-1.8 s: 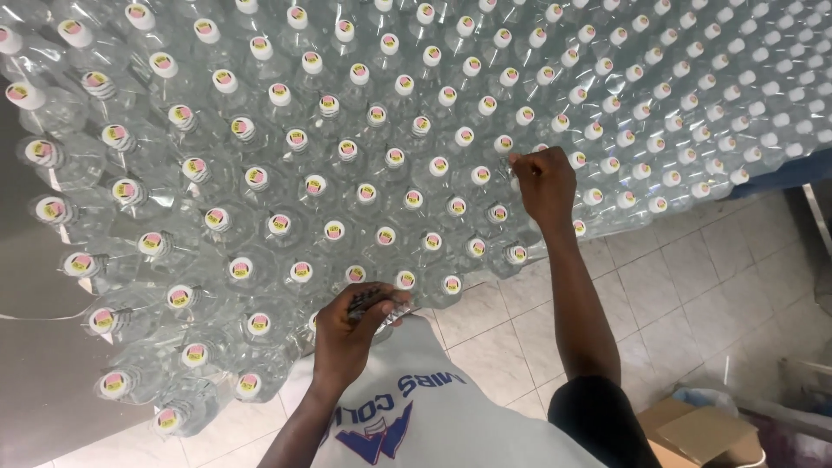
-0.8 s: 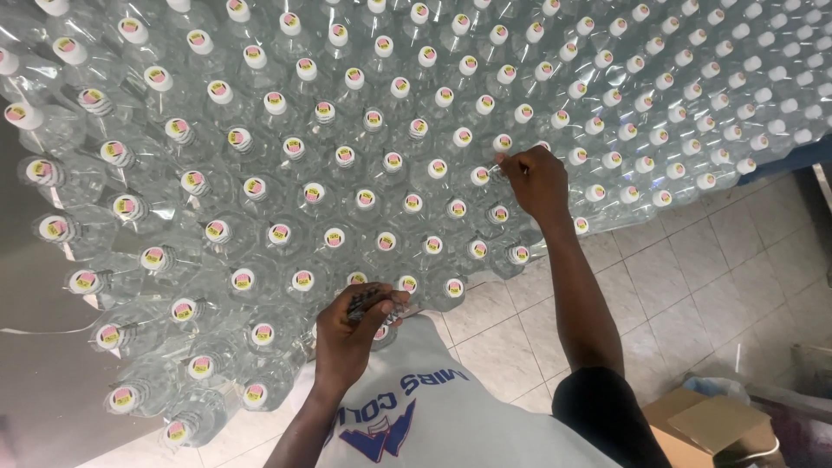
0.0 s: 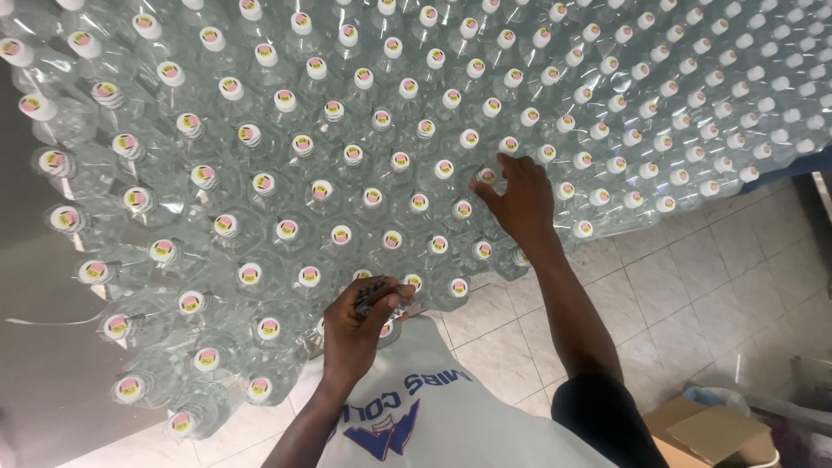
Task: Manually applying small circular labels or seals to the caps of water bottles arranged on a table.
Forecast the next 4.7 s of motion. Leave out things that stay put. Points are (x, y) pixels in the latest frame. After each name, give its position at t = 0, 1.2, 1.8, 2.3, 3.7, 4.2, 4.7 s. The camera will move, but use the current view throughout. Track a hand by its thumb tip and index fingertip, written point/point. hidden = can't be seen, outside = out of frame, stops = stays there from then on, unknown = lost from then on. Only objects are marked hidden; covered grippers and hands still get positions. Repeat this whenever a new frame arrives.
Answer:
clear plastic cap seal: hidden (474, 184) (458, 156) (447, 168) hidden hidden hidden
clear plastic cap seal: hidden hidden hidden hidden (402, 252) (480, 114) (474, 134)
left hand: (395, 294)/(394, 280) (383, 295)/(383, 283) (337, 309)/(338, 295) (343, 308)/(344, 294) (381, 292)/(372, 274) (347, 301)/(342, 289) (352, 299)/(352, 290)
right hand: (474, 184)/(501, 161) (484, 201)/(487, 180) (461, 148)/(476, 166) (436, 180)/(454, 168) (411, 253)/(406, 243) (488, 105)/(496, 124) (485, 128)/(483, 137)

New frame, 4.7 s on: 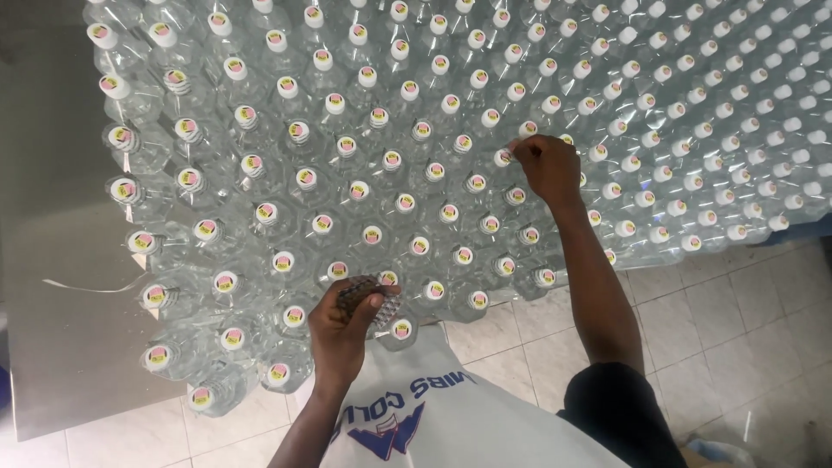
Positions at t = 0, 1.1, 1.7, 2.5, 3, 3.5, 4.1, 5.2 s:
clear plastic cap seal: hidden hidden hidden (459, 186) (500, 112) (488, 115) hidden hidden
left hand: (379, 295)/(378, 286) (383, 294)/(380, 282) (398, 281)/(397, 250) (378, 282)/(377, 265) (356, 288)/(351, 271) (359, 289)/(355, 273) (378, 276)/(372, 258) (353, 289)/(343, 274)
right hand: (519, 148)/(516, 156) (491, 169)/(518, 135) (406, 273)/(409, 239) (468, 186)/(471, 181) (509, 100)/(512, 115) (485, 112)/(499, 125) (434, 199)/(436, 177) (462, 80)/(491, 104)

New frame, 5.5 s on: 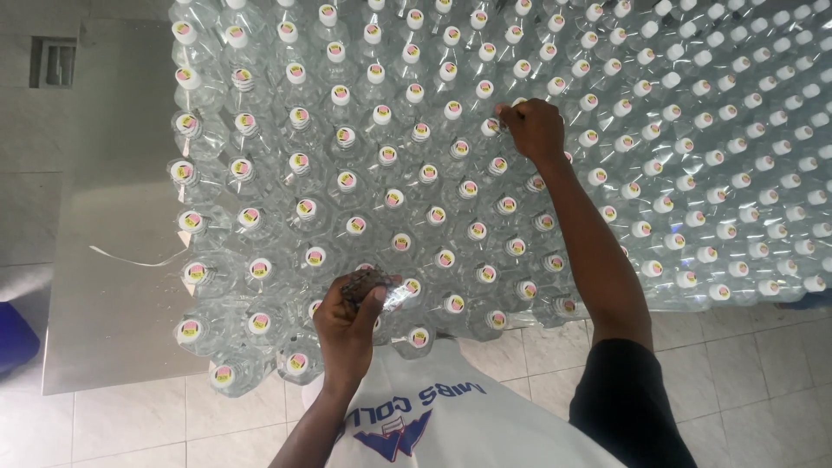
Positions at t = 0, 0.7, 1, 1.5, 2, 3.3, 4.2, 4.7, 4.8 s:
clear plastic cap seal: hidden hidden hidden (417, 246) (480, 104) (453, 100) (449, 103) (453, 110) (452, 111)
left hand: (381, 289)/(376, 274) (390, 283)/(384, 270) (397, 274)/(392, 258) (394, 275)/(391, 255) (355, 282)/(355, 267) (342, 286)/(337, 271) (344, 289)/(339, 274) (372, 284)/(375, 263) (382, 275)/(382, 254)
right hand: (500, 105)/(508, 130) (479, 129)/(501, 97) (400, 278)/(406, 259) (421, 243)/(421, 237) (480, 90)/(505, 121) (451, 69)/(464, 98) (444, 84)/(475, 110) (440, 125)/(455, 105) (437, 128)/(451, 102)

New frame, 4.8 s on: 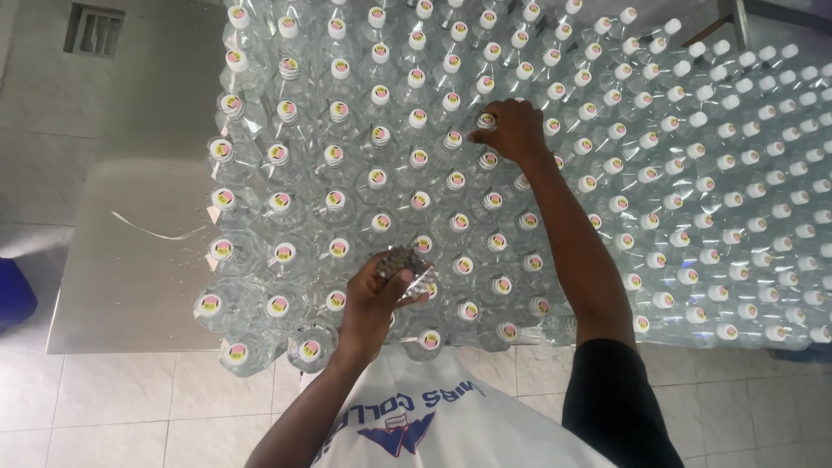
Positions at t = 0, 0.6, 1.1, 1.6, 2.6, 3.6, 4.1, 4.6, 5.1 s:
clear plastic cap seal: hidden hidden (434, 207) (475, 92) (448, 97) hidden hidden hidden hidden
left hand: (409, 271)/(409, 251) (411, 266)/(404, 244) (403, 274)/(401, 256) (382, 279)/(381, 263) (374, 259)/(374, 242) (373, 261)/(374, 248) (357, 265)/(355, 259) (341, 269)/(342, 267) (346, 270)/(346, 269)
right hand: (470, 136)/(486, 113) (423, 270)/(427, 243) (449, 226)/(439, 206) (474, 81)/(501, 109) (428, 113)/(439, 85) (384, 256)/(384, 247) (446, 110)/(447, 103) (434, 94)/(441, 100) (412, 121)/(423, 109)

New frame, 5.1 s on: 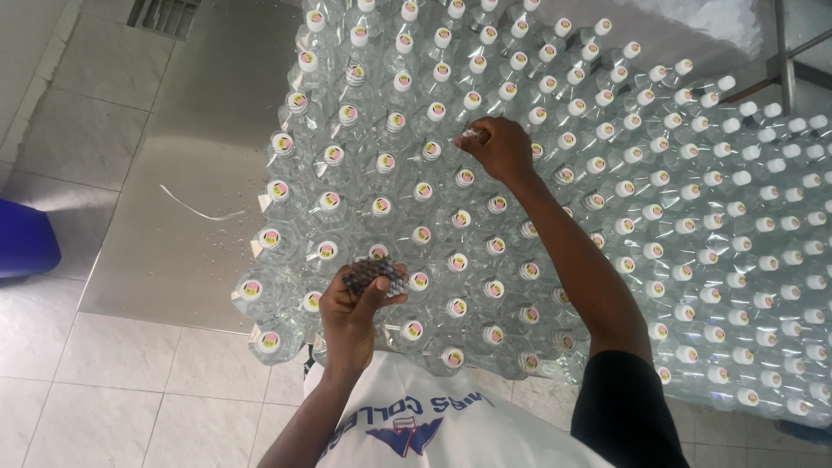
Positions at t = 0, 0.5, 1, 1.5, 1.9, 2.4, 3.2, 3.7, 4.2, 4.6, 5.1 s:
clear plastic cap seal: hidden hidden hidden (456, 99) (445, 104) (436, 110) hidden hidden hidden hidden hidden
clear plastic cap seal: hidden hidden hidden hidden hidden hidden hidden (440, 116) (413, 73) (398, 75) (401, 81)
left hand: (385, 278)/(385, 276) (395, 269)/(393, 263) (400, 271)/(395, 263) (348, 276)/(344, 267) (342, 273)/(341, 270) (350, 269)/(346, 266) (380, 265)/(375, 246) (341, 275)/(345, 264) (308, 271)/(316, 257) (302, 269)/(310, 257) (303, 264)/(310, 253)
right hand: (460, 141)/(472, 131) (462, 148)/(473, 118) (416, 250)/(414, 246) (458, 85)/(486, 111) (451, 97)/(460, 114) (426, 116)/(439, 107) (380, 250)/(385, 243) (446, 111)/(458, 109) (413, 59)/(448, 81) (397, 64)/(430, 85) (391, 88)/(402, 80)

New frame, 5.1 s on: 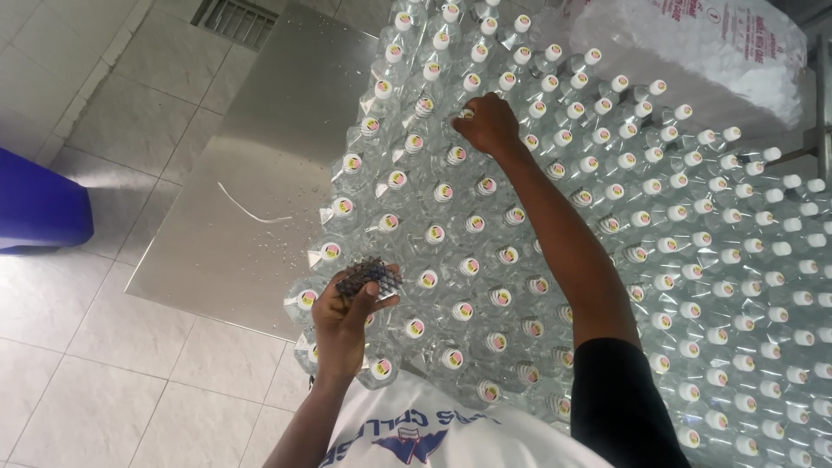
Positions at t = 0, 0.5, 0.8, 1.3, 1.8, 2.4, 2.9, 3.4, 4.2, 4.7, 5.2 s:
clear plastic cap seal: hidden hidden hidden hidden (418, 102) (398, 74) (379, 90) hidden hidden hidden hidden
left hand: (374, 284)/(380, 274) (370, 288)/(377, 280) (386, 277)/(386, 265) (393, 277)/(392, 273) (299, 276)/(302, 272) (247, 271)/(252, 267) (230, 281)/(237, 271) (300, 241)/(306, 230) (303, 279)/(307, 265) (279, 274)/(282, 264) (274, 270)/(277, 264)
right hand: (455, 121)/(466, 115) (463, 127)/(472, 100) (445, 138)/(461, 101) (407, 264)/(403, 257) (418, 107)/(426, 107) (390, 60)/(414, 80) (374, 85)/(395, 93) (342, 102)/(357, 82) (467, 62)/(493, 93) (479, 68)/(503, 89) (457, 79)/(479, 87)

